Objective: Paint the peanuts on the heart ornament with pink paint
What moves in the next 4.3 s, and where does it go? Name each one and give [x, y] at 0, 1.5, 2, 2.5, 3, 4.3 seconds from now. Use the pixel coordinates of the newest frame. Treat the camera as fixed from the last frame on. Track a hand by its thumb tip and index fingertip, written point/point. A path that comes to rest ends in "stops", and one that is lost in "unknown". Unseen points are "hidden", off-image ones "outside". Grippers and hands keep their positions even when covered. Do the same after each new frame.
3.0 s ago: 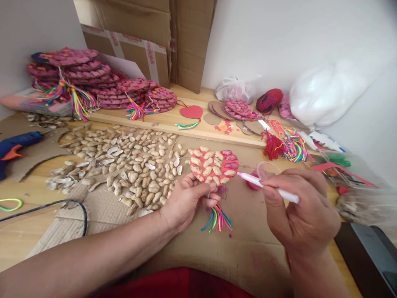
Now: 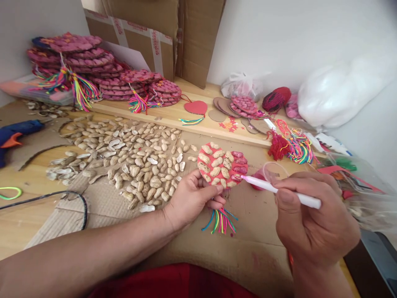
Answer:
white paint brush pen with pink tip: [280, 191] [270, 191] [267, 188] [276, 188] [274, 189] [279, 188]
left hand: [227, 186]/[218, 180] [227, 185]/[218, 179] [225, 181]/[217, 176] [222, 182]/[217, 178] [220, 181]/[217, 178] [225, 184]/[216, 176]
right hand: [274, 188]/[273, 186] [263, 191]/[263, 188] [263, 189]/[264, 186] [270, 187]/[271, 185] [272, 188]/[272, 185] [273, 188]/[273, 185]

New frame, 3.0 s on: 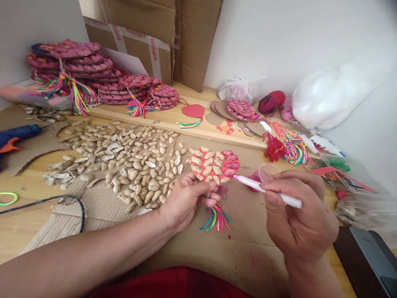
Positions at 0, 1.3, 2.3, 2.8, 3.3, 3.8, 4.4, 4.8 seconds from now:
white paint brush pen with pink tip: [268, 190] [273, 189] [270, 191] [271, 192] [270, 190] [274, 190] [277, 188] [283, 189]
left hand: [217, 183]/[215, 180] [222, 185]/[213, 178] [224, 186]/[214, 181] [225, 187]/[214, 181] [224, 186]/[214, 180] [223, 185]/[214, 179] stops
right hand: [267, 189]/[266, 186] [268, 189]/[267, 186] [265, 191]/[265, 189] [266, 190]/[265, 189] [267, 187]/[266, 186] [270, 189]/[269, 186] [276, 187]/[274, 185] [287, 189]/[283, 187]

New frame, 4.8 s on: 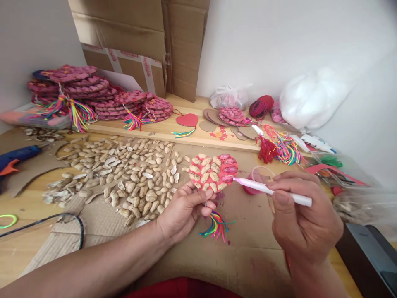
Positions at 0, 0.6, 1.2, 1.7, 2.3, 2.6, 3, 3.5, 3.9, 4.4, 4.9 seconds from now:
white paint brush pen with pink tip: [272, 190] [281, 192] [279, 190] [273, 188] [266, 194] [264, 193] [263, 193] [262, 192] [288, 178] [271, 180] [268, 181]
right hand: [275, 190]/[272, 188] [287, 190]/[280, 189] [286, 188]/[280, 187] [276, 187]/[273, 186] [265, 192]/[262, 191] [263, 191]/[260, 191] [262, 191]/[260, 191] [261, 191]/[260, 191] [290, 172]/[289, 174] [271, 173]/[272, 176] [268, 174]/[268, 176]

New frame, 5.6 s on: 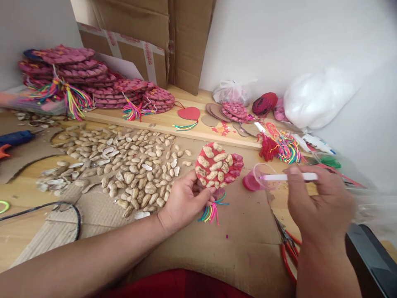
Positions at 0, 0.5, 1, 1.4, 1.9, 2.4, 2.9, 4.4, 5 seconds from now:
white paint brush pen with pink tip: [289, 177] [266, 186] [266, 186] [265, 186] [266, 186] [268, 185] [270, 185] [285, 187] [287, 187]
left hand: [218, 188]/[214, 181] [220, 189]/[220, 180] [219, 189]/[220, 181] [221, 190]/[222, 181] [218, 188]/[217, 180] [218, 187]/[214, 179] [218, 186]/[211, 181] [218, 186]/[209, 184] [217, 186]/[209, 186]
right hand: [294, 171]/[292, 171] [267, 184]/[265, 181] [265, 184]/[263, 182] [263, 185]/[262, 183] [265, 184]/[263, 182] [266, 185]/[264, 182] [269, 184]/[267, 182] [287, 187]/[284, 184] [291, 186]/[288, 184]

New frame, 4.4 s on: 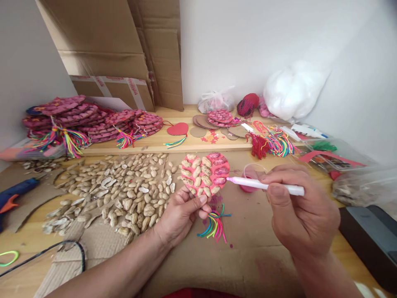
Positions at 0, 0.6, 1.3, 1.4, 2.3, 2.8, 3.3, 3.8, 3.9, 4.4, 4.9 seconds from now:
white paint brush pen with pink tip: [265, 185] [266, 185] [264, 186] [264, 185] [263, 185] [257, 186] [255, 187] [253, 186] [256, 184] [253, 187] [256, 184]
right hand: [267, 185]/[264, 182] [270, 183]/[266, 182] [268, 184]/[263, 183] [268, 184]/[264, 183] [266, 183]/[262, 183] [262, 185]/[259, 184] [254, 187]/[251, 186] [254, 186]/[252, 184] stops

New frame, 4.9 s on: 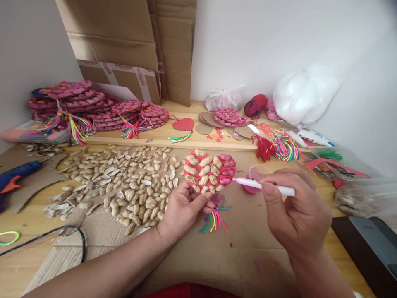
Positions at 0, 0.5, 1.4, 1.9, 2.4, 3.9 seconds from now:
red heart ornament with peanuts and tassel: [210, 171] [211, 171] [210, 171] [208, 171] [211, 171] [219, 178]
white paint brush pen with pink tip: [264, 185] [260, 187] [261, 188] [285, 175] [271, 180] [289, 188]
left hand: [217, 192]/[205, 188] [216, 192]/[207, 187] [215, 192]/[206, 188] [216, 191]/[206, 186] [217, 193]/[207, 188] [222, 198]/[214, 194]
right hand: [263, 186]/[261, 184] [261, 186]/[258, 185] [259, 187]/[256, 186] [287, 168]/[285, 171] [270, 170]/[270, 175] [293, 186]/[289, 182]

